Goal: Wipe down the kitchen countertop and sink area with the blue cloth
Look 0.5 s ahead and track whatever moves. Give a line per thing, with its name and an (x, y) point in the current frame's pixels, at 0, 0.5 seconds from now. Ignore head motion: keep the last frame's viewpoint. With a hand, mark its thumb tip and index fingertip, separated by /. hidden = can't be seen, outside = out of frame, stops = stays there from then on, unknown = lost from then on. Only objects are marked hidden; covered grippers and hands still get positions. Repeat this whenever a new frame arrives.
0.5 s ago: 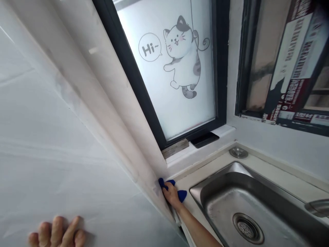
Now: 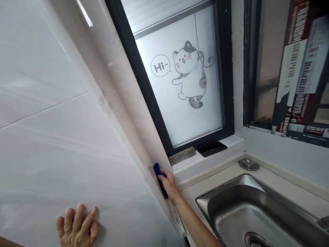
blue cloth: (160, 178) (145, 149)
right hand: (159, 175)/(158, 170) (146, 156)/(142, 149)

